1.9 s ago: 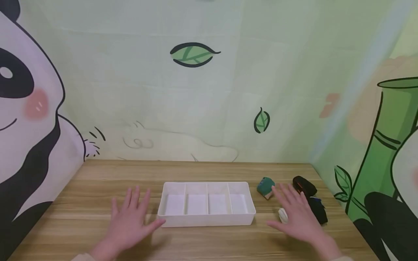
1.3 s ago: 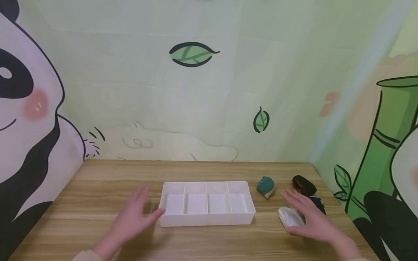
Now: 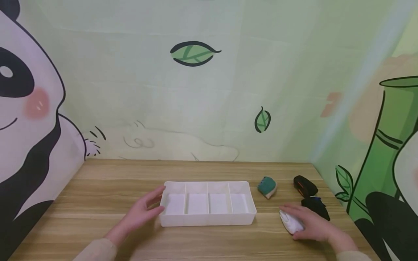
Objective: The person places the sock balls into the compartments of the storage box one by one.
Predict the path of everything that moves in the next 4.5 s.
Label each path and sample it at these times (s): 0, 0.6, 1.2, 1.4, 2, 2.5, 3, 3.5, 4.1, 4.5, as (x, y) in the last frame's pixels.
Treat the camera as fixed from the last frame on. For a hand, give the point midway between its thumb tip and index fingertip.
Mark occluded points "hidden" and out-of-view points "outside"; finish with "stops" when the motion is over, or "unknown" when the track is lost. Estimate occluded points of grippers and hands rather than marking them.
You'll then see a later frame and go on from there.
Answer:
white sock ball: (292, 221) (290, 221) (283, 213) (277, 208) (265, 198) (254, 195) (246, 195) (243, 196) (240, 204) (240, 204)
right hand: (276, 215) (274, 214) (268, 205) (264, 201) (253, 192) (243, 189) (236, 189) (233, 189) (232, 189) (239, 188)

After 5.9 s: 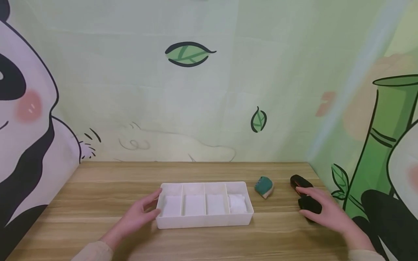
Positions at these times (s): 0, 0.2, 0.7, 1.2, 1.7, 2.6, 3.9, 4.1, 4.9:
black sock ball with blue trim: (311, 207) (311, 207) (311, 207) (311, 207) (312, 210) (312, 210) (307, 208) (304, 207) (286, 200)
right hand: (288, 194) (292, 196) (295, 200) (297, 204) (295, 204) (295, 205) (290, 201) (287, 201) (273, 195)

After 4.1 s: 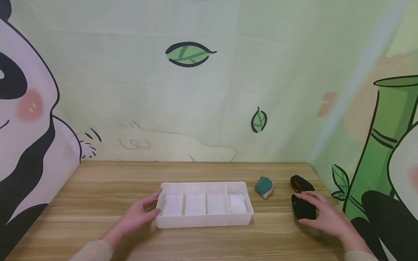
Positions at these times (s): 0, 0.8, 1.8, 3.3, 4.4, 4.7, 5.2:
black sock ball with blue trim: (304, 207) (286, 201) (261, 195) (223, 195) (218, 197) (215, 201) (215, 203)
right hand: (287, 201) (273, 195) (250, 191) (214, 192) (208, 192) (210, 190) (220, 184)

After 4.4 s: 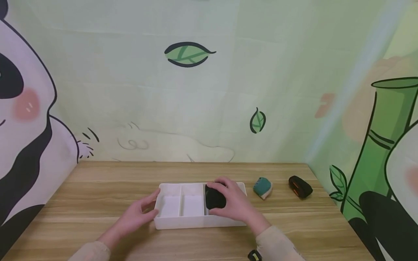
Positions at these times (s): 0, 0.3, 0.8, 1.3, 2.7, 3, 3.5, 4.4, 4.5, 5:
right hand: (206, 193) (208, 191) (218, 185) (233, 179) (253, 174) (253, 175) (253, 176) (254, 179) stops

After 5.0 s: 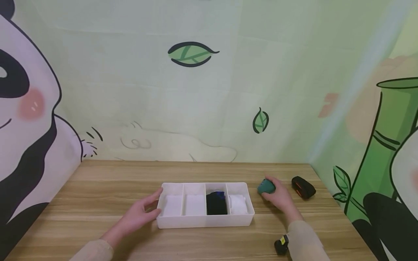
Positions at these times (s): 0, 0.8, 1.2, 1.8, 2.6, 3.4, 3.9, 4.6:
teal sock ball: (266, 188) (263, 181) (255, 179) (239, 180) (217, 188) (200, 196) (196, 195) (194, 199)
right hand: (258, 181) (255, 174) (248, 173) (232, 175) (211, 183) (195, 191) (192, 189) (190, 190)

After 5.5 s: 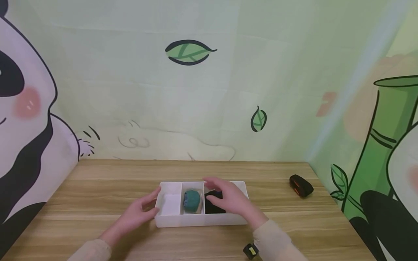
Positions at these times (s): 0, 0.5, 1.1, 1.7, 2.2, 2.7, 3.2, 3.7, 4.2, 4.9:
right hand: (203, 183) (225, 179) (250, 177) (279, 174) (290, 174) (291, 180) (288, 183) (286, 183) stops

